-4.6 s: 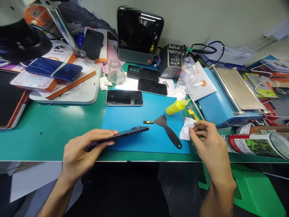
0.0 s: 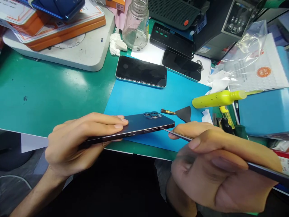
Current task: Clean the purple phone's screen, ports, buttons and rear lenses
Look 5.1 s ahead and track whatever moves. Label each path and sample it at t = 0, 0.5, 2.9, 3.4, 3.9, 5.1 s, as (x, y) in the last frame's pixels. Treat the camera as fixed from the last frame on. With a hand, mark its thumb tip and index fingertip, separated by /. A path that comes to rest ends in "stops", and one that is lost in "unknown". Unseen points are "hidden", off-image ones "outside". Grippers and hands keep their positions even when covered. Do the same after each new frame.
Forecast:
purple phone: (129, 127) (129, 128) (133, 115) (114, 103) (124, 129) (156, 175)
left hand: (116, 134)/(123, 126) (115, 133)/(125, 127) (124, 123)/(118, 114) (106, 107)/(91, 102) unknown
right hand: (239, 161)/(188, 145) (236, 153)/(190, 141) unknown

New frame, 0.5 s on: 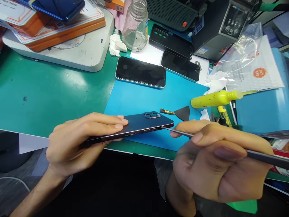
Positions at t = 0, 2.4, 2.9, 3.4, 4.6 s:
purple phone: (129, 127) (133, 115) (114, 103) (125, 128) (156, 172)
left hand: (115, 133)/(125, 126) (124, 123)/(118, 114) (107, 107)/(92, 102) unknown

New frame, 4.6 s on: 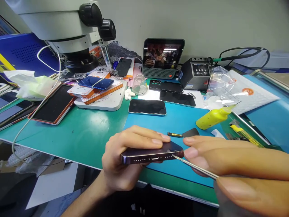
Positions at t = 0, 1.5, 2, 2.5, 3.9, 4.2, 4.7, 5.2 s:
purple phone: (153, 154) (152, 155) (153, 152) (121, 125) (118, 144) stops
metal tweezers: hidden hidden (251, 166) (246, 171) (233, 169) (234, 169) (232, 168) (231, 167)
left hand: (164, 158)/(164, 147) (161, 161)/(165, 150) (162, 159)/(166, 149) (101, 111)/(98, 95) (89, 131)/(103, 128) (94, 133)/(106, 132) (99, 134)/(110, 129) (106, 140)/(109, 128)

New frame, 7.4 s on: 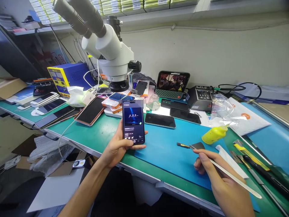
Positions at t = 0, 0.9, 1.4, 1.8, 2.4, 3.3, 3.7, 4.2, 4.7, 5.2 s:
purple phone: (134, 123) (129, 123) (132, 125) (129, 128) (130, 129) (132, 131) (132, 130) (132, 129) (132, 128) (129, 124)
metal tweezers: (225, 171) (214, 171) (211, 171) (210, 171) (209, 171) (207, 169) stops
left hand: (135, 141)/(128, 113) (128, 126)/(125, 113) (126, 124)/(126, 112) (122, 119)/(130, 115) (121, 118)/(130, 115) (124, 123)/(133, 117) (124, 122)/(134, 116) (125, 126)/(133, 118) (127, 128)/(131, 117) (137, 141)/(131, 116)
right hand: (199, 152)/(194, 154) (192, 152)/(185, 149) (192, 152)/(185, 150) (191, 153)/(186, 150) (191, 154)/(185, 151) (191, 153)/(185, 150) stops

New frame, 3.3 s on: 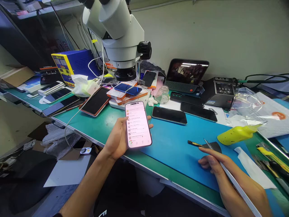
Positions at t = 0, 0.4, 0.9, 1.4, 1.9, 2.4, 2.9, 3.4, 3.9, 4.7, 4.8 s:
purple phone: (138, 125) (139, 124) (139, 123) (139, 121) (136, 117) (137, 117) (138, 118) (136, 118) (135, 117) stops
metal tweezers: (229, 177) (230, 176) (230, 176) (230, 177) (230, 176) (227, 172) (229, 175) (225, 170) (224, 157) (209, 155) (210, 157)
left hand: (131, 116)/(140, 110) (130, 115)/(141, 109) (132, 120)/(140, 111) (134, 122)/(138, 110) (144, 137)/(138, 109) (142, 139)/(139, 109) (143, 140)/(139, 109) (132, 125)/(133, 106) (139, 138)/(133, 106) (130, 119)/(133, 108) (128, 117)/(132, 108)
right hand: (209, 156)/(199, 150) (207, 155)/(200, 151) (206, 156)/(200, 150) (206, 155)/(199, 150) (208, 154)/(200, 150) (211, 158)/(202, 153) (211, 157)/(200, 151) (211, 156)/(205, 145) (219, 154)/(210, 143) (206, 156)/(202, 151) (204, 156)/(199, 147)

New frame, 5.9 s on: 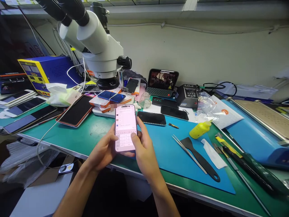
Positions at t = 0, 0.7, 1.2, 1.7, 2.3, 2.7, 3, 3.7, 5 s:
purple phone: (126, 128) (127, 129) (127, 129) (128, 129) (127, 130) (127, 130) (126, 129) (125, 130) (154, 151)
white cleaning wipe: (214, 154) (214, 154) (214, 154) (214, 154) (214, 154) (214, 154) (214, 154) (214, 154) (169, 147)
left hand: (122, 136)/(123, 117) (123, 136)/(123, 116) (125, 138)/(126, 117) (128, 140)/(125, 118) (122, 135)/(125, 118) (119, 135)/(127, 118) (117, 131)/(124, 116) (120, 121)/(128, 118) (149, 159)/(148, 141)
right hand: (132, 129)/(135, 116) (131, 135)/(137, 119) (129, 138)/(136, 118) (129, 134)/(137, 119) (132, 138)/(137, 119) (133, 145)/(137, 120) (133, 144)/(136, 120) (196, 146)/(189, 139) (178, 150)/(174, 148)

